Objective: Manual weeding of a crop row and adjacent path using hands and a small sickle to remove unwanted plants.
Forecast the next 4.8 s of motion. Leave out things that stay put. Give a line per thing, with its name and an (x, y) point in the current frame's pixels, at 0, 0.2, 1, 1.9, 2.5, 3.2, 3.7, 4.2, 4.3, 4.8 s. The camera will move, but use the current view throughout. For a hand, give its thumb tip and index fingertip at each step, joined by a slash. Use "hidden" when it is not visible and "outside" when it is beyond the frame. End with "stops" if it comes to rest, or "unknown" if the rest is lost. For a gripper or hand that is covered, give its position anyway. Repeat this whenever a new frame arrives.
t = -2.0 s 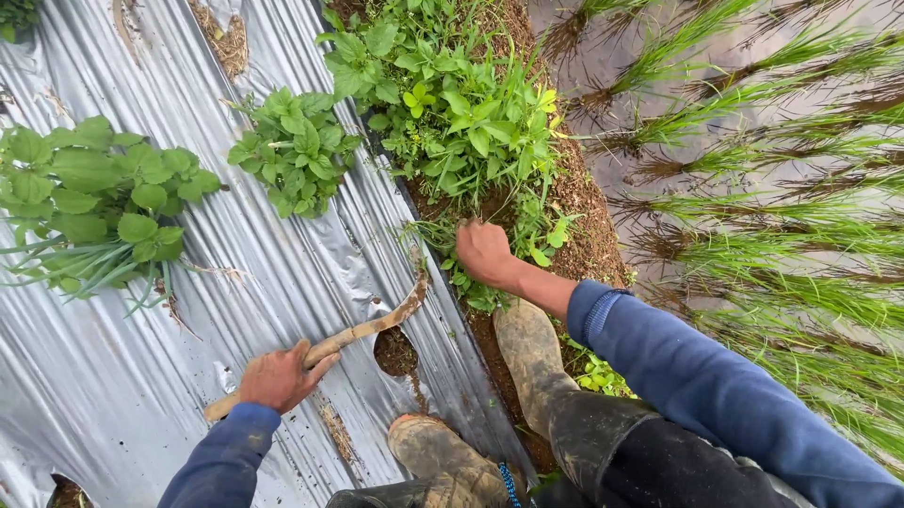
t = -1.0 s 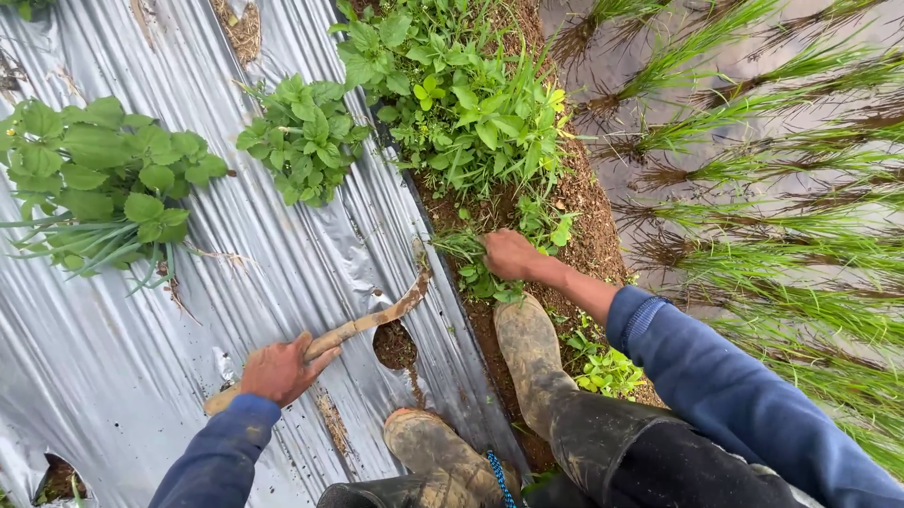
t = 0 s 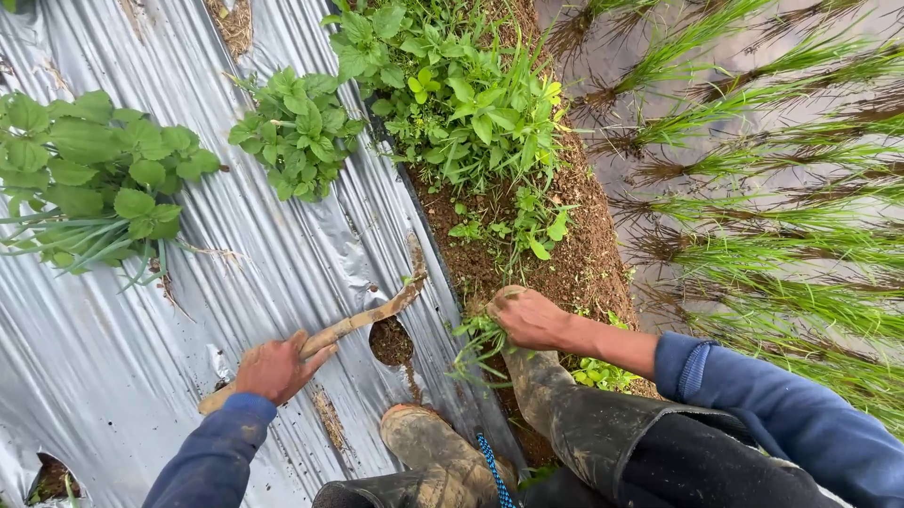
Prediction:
curved sickle with wooden handle: (345, 326) (346, 324) (345, 326) (420, 318) (425, 295) (380, 381) (338, 342) (340, 339) (338, 334) (356, 318)
bunch of grassy weeds: (479, 343) (469, 312) (459, 271) (540, 185) (520, 218) (448, 279) (448, 316) (447, 285) (451, 296) (482, 278)
left hand: (330, 352)/(302, 352) (330, 350)/(301, 349) (328, 352)/(302, 344) (412, 340)/(387, 345) (421, 322)/(398, 338) (363, 407)/(345, 379) (320, 377)/(298, 351) (320, 375)/(297, 352) (324, 367)/(301, 350) (337, 350)/(315, 335)
right hand: (502, 322)/(504, 317) (483, 284)/(477, 279) (481, 240)/(465, 227) (551, 201)/(560, 188) (535, 228)/(535, 209) (465, 253)/(459, 233) (470, 321)/(463, 306) (474, 293)/(462, 254) (461, 322)/(459, 270) (515, 191)/(538, 210)

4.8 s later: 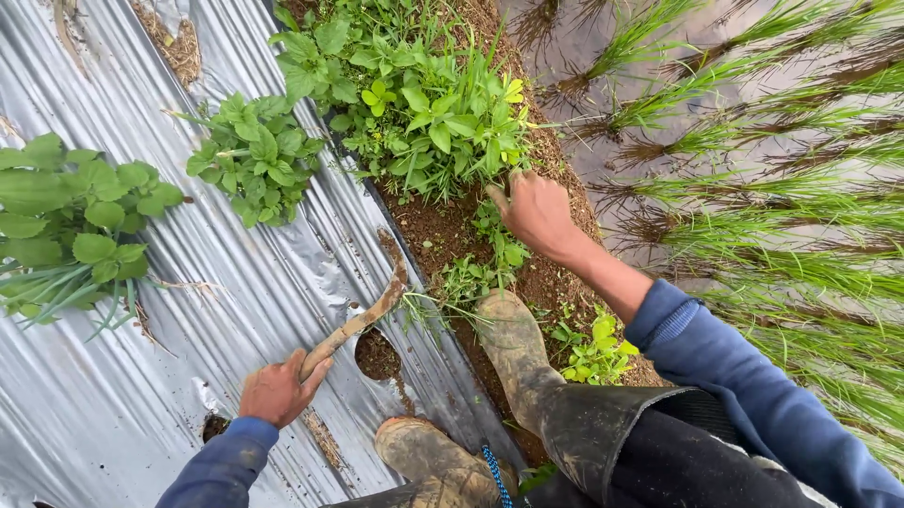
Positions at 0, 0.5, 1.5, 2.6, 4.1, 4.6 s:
curved sickle with wooden handle: (343, 333) (340, 337) (342, 341) (338, 338) (368, 335) (457, 311)
left hand: (326, 368)/(303, 354) (327, 371)/(303, 358) (328, 370)/(304, 375) (327, 369)/(301, 377) (356, 365)/(328, 376) (442, 330)/(409, 339)
right hand: (487, 193)/(512, 210) (508, 199)/(516, 193) (536, 205)/(537, 218) (488, 232)/(479, 225) (560, 231)/(554, 219) (537, 197)/(523, 183)

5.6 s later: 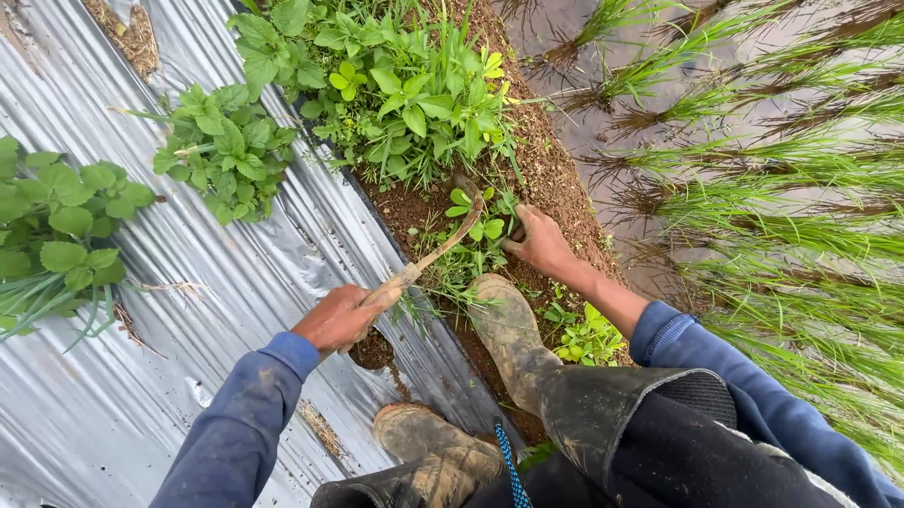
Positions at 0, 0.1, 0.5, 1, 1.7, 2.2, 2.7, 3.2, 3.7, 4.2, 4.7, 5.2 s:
curved sickle with wooden handle: (408, 274) (407, 274) (395, 265) (397, 274) (394, 275) (390, 277) (323, 281) (234, 472) outside (330, 495) (318, 490) (322, 476)
bunch of grassy weeds: (452, 272) (452, 272) (452, 272) (452, 272) (452, 272) (452, 272) (433, 286) (408, 245) (179, 439) outside outside outside
left hand: (378, 307)/(373, 311) (378, 307)/(376, 311) (366, 308)/(369, 306) (368, 316)/(372, 315) (365, 319)/(369, 318) (363, 318)/(366, 316) (314, 322)/(311, 344) (255, 492)/(261, 500) outside (361, 464)/(360, 478) (358, 455)/(362, 470) (356, 443)/(361, 459)
right hand: (505, 246)/(511, 221) (497, 246)/(507, 210) (506, 241)/(508, 239) (500, 230)/(499, 208) (502, 239)/(502, 227) (505, 238)/(510, 236) (440, 271)/(419, 247) (430, 255)/(412, 224) (166, 475)/(128, 445) outside outside outside

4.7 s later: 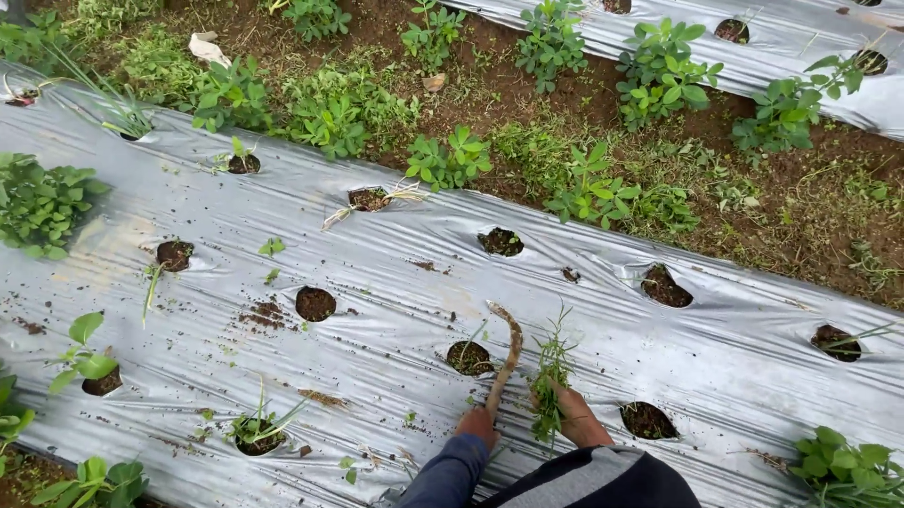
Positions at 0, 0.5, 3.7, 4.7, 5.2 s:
curved sickle with wooden handle: (501, 377) (502, 382) (705, 505) outside outside
bunch of grassy weeds: (549, 384) (615, 279) hidden hidden hidden
left hand: (502, 435)/(482, 414) (505, 435)/(485, 415) outside outside outside
right hand: (545, 375)/(537, 385) (629, 261)/(617, 262) unknown

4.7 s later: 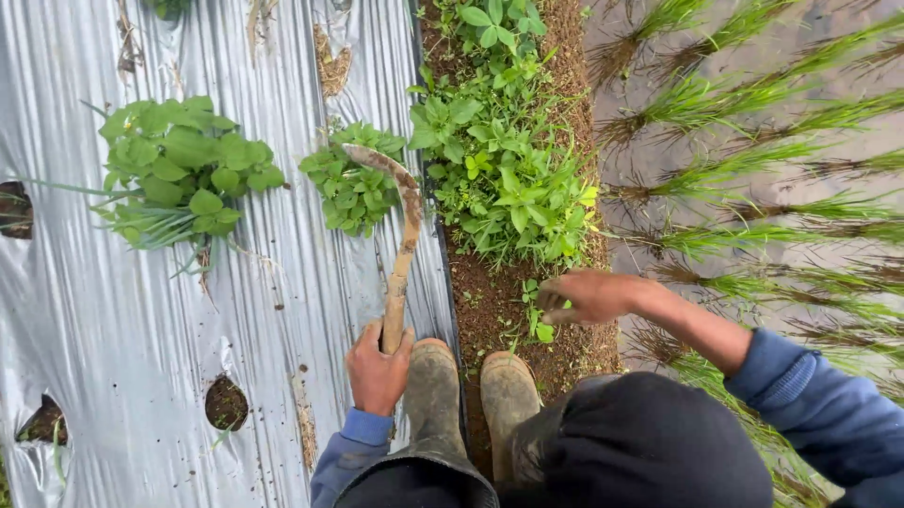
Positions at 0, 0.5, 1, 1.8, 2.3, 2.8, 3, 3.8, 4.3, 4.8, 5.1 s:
curved sickle with wooden handle: (398, 279) (379, 305) (400, 295) (400, 299) (400, 299) (397, 305) (390, 306) (479, 303) (486, 314) (472, 274) (483, 286)
left hand: (406, 334)/(392, 336) (363, 345)/(347, 330) (398, 307)/(377, 311) (402, 308)/(377, 312) (404, 306)/(378, 313) (400, 312)/(377, 314) (391, 321)/(366, 316) (471, 319)/(456, 308) (483, 327)/(462, 320) (457, 287)/(460, 319) (471, 296)/(460, 325)
right hand: (546, 323)/(539, 309) (569, 288)/(559, 277) (519, 314)/(525, 321) (531, 245)/(525, 226) (489, 317)/(506, 322) (540, 240)/(537, 208) (529, 247)/(532, 215) (558, 240)/(570, 207) (555, 199)/(551, 190) (623, 200)/(631, 186) (557, 229)/(575, 205)

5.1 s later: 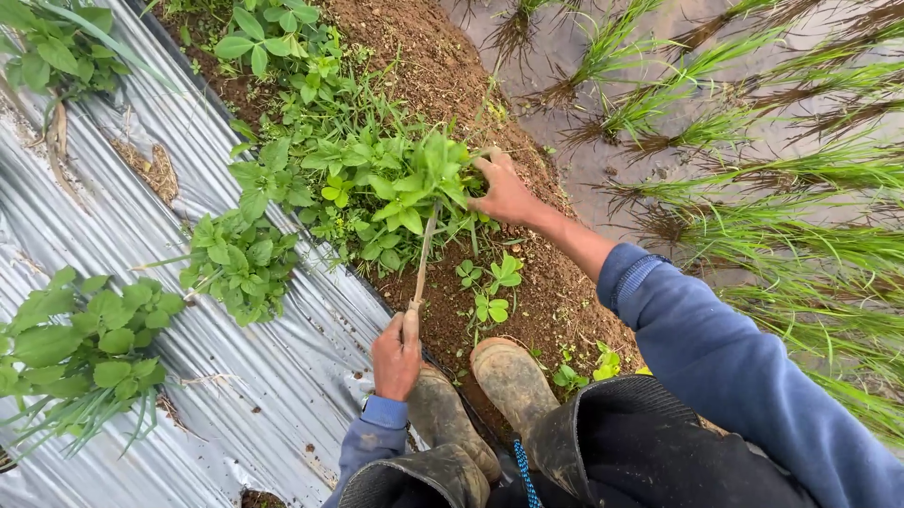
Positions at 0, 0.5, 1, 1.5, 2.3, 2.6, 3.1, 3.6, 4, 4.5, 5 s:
curved sickle with wooden handle: (417, 296) (411, 281) (410, 282) (410, 286) (414, 278) (413, 283) (387, 308) (379, 314) (363, 322) (353, 334) (359, 333)
left hand: (407, 315)/(416, 344) (403, 302)/(426, 317) (400, 303)/(425, 326) (400, 311)/(424, 333) (406, 305)/(429, 318) (406, 309)/(433, 322) (390, 342)/(411, 338) (381, 346)/(411, 360) (368, 354)/(397, 364) (364, 365)/(395, 380) (370, 364)/(391, 355)
right hand: (457, 201)/(465, 164) (464, 181)/(473, 160) (463, 191)/(463, 174) (455, 169)/(458, 187) (478, 169)/(466, 176) (459, 214)/(445, 206) (459, 181)/(445, 177) (451, 188)/(446, 196) (434, 307)/(451, 320) (446, 227)/(446, 213) (452, 217)/(456, 220)

